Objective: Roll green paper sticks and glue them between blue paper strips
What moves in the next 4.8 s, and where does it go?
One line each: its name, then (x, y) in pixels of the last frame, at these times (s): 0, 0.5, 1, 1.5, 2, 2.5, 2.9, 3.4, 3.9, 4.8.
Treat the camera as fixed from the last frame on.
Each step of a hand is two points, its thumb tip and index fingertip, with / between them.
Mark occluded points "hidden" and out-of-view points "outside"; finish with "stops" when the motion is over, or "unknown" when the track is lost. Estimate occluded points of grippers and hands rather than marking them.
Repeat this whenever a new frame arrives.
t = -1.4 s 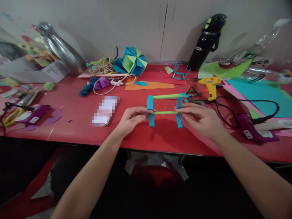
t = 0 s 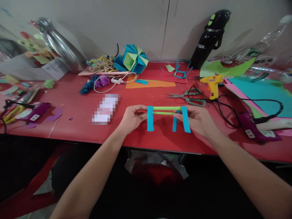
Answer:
blue paper strip frame with green rolled sticks: (167, 113) (167, 117) (167, 118) (167, 116) (164, 110) (163, 110) (167, 116) (167, 126) (169, 125) (165, 112)
left hand: (153, 115)/(150, 113) (153, 117)/(151, 113) (153, 117)/(152, 114) (154, 117)/(152, 114) (152, 114)/(151, 112) (152, 115)/(151, 112) (153, 116)/(151, 112) (150, 115)/(154, 111) (150, 116)/(153, 113) (156, 120)/(153, 121)
right hand: (175, 116)/(175, 114) (175, 118)/(173, 116) (174, 119)/(174, 117) (175, 118)/(173, 116) (177, 114)/(174, 109) (176, 116)/(174, 112) (174, 117)/(174, 114) (183, 117)/(178, 114) (182, 117)/(177, 114) (180, 118)/(179, 121)

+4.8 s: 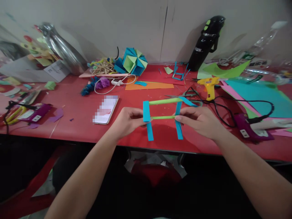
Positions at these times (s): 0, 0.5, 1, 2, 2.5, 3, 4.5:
blue paper strip frame with green rolled sticks: (163, 113) (159, 103) (127, 78) (162, 114) (164, 115) (165, 119) (163, 117)
left hand: (154, 120)/(151, 121) (148, 113)/(145, 114) (130, 96)/(130, 99) (152, 124)/(149, 126) (155, 123)/(151, 127) (156, 127)/(151, 127) (153, 121)/(153, 120)
right hand: (177, 118)/(176, 121) (182, 115)/(185, 123) unknown

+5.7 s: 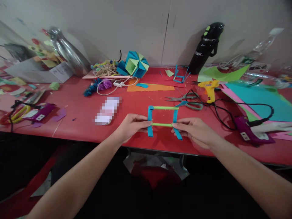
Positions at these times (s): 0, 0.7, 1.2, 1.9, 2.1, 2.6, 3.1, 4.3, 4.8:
blue paper strip frame with green rolled sticks: (163, 117) (163, 116) (160, 121) (162, 124) stops
left hand: (153, 123)/(153, 124) (152, 121)/(152, 120) (153, 130)/(149, 108) (155, 126)/(156, 116) (155, 125)/(156, 116) (154, 125)/(155, 117) (154, 124)/(157, 118) (153, 123)/(155, 118) (154, 125)/(155, 118)
right hand: (172, 125)/(172, 127) (172, 125)/(173, 128) (174, 124)/(173, 127) (172, 125)/(170, 117) (172, 124)/(170, 117) (172, 125)/(170, 117) (172, 126)/(170, 119) (172, 123)/(171, 120) (172, 123)/(169, 118)

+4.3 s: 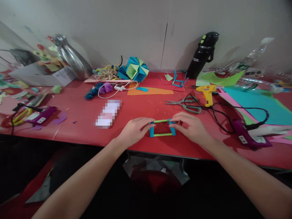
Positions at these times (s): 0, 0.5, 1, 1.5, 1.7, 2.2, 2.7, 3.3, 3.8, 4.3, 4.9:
blue paper strip frame with green rolled sticks: (162, 128) (162, 128) (162, 128) (162, 128) (162, 128) (161, 128) (161, 129) (161, 129) (161, 129) (161, 129) (133, 110)
left hand: (153, 126)/(155, 122) (154, 128)/(155, 121) (155, 127)/(155, 120) (156, 131)/(155, 120) (156, 131)/(155, 120) (154, 128)/(155, 122) (155, 126)/(155, 124) (155, 126)/(154, 124) (156, 130)/(155, 118) (154, 139)/(152, 114) (129, 118)/(123, 101)
right hand: (171, 126)/(171, 123) (172, 126)/(169, 121) (172, 126)/(169, 121) (172, 126)/(169, 122) (172, 126)/(169, 121) (171, 126)/(170, 124) (171, 125)/(170, 126) (171, 126)/(169, 127) (170, 129)/(168, 120) (171, 139)/(171, 113) unknown

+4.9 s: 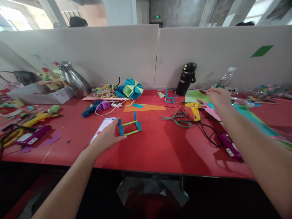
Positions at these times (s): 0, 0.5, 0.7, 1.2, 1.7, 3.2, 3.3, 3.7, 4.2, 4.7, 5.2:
light green paper sheet: (199, 96) (199, 96) (196, 94) (184, 88) (163, 156) (157, 170) (157, 170) (156, 171) (152, 169) (157, 169) (157, 171)
left hand: (126, 135)/(121, 118) (116, 128)/(109, 113) (116, 126)/(113, 114) (134, 137)/(137, 130) (155, 140)/(155, 131) (153, 138)/(154, 138) (153, 138)/(154, 138) (154, 139)/(156, 139) (154, 138)/(154, 134) (155, 137)/(156, 139) (155, 139)/(157, 138)

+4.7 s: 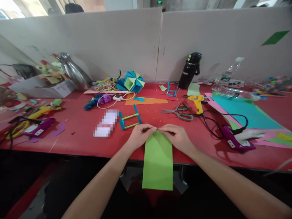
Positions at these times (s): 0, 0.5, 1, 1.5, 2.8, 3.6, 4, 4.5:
light green paper sheet: (158, 159) (158, 160) (160, 157) (160, 158) (177, 149) (162, 155) stops
left hand: (156, 129)/(157, 131) (157, 130)/(158, 130) (154, 127)/(156, 129) (156, 130)/(157, 131) (155, 133)/(151, 121) (157, 128)/(156, 126) stops
right hand: (162, 131)/(158, 131) (160, 131)/(158, 132) (161, 128)/(159, 128) (163, 126)/(160, 127) (179, 137)/(177, 133) (163, 130)/(160, 128) (166, 127)/(161, 126) (165, 127)/(160, 124)

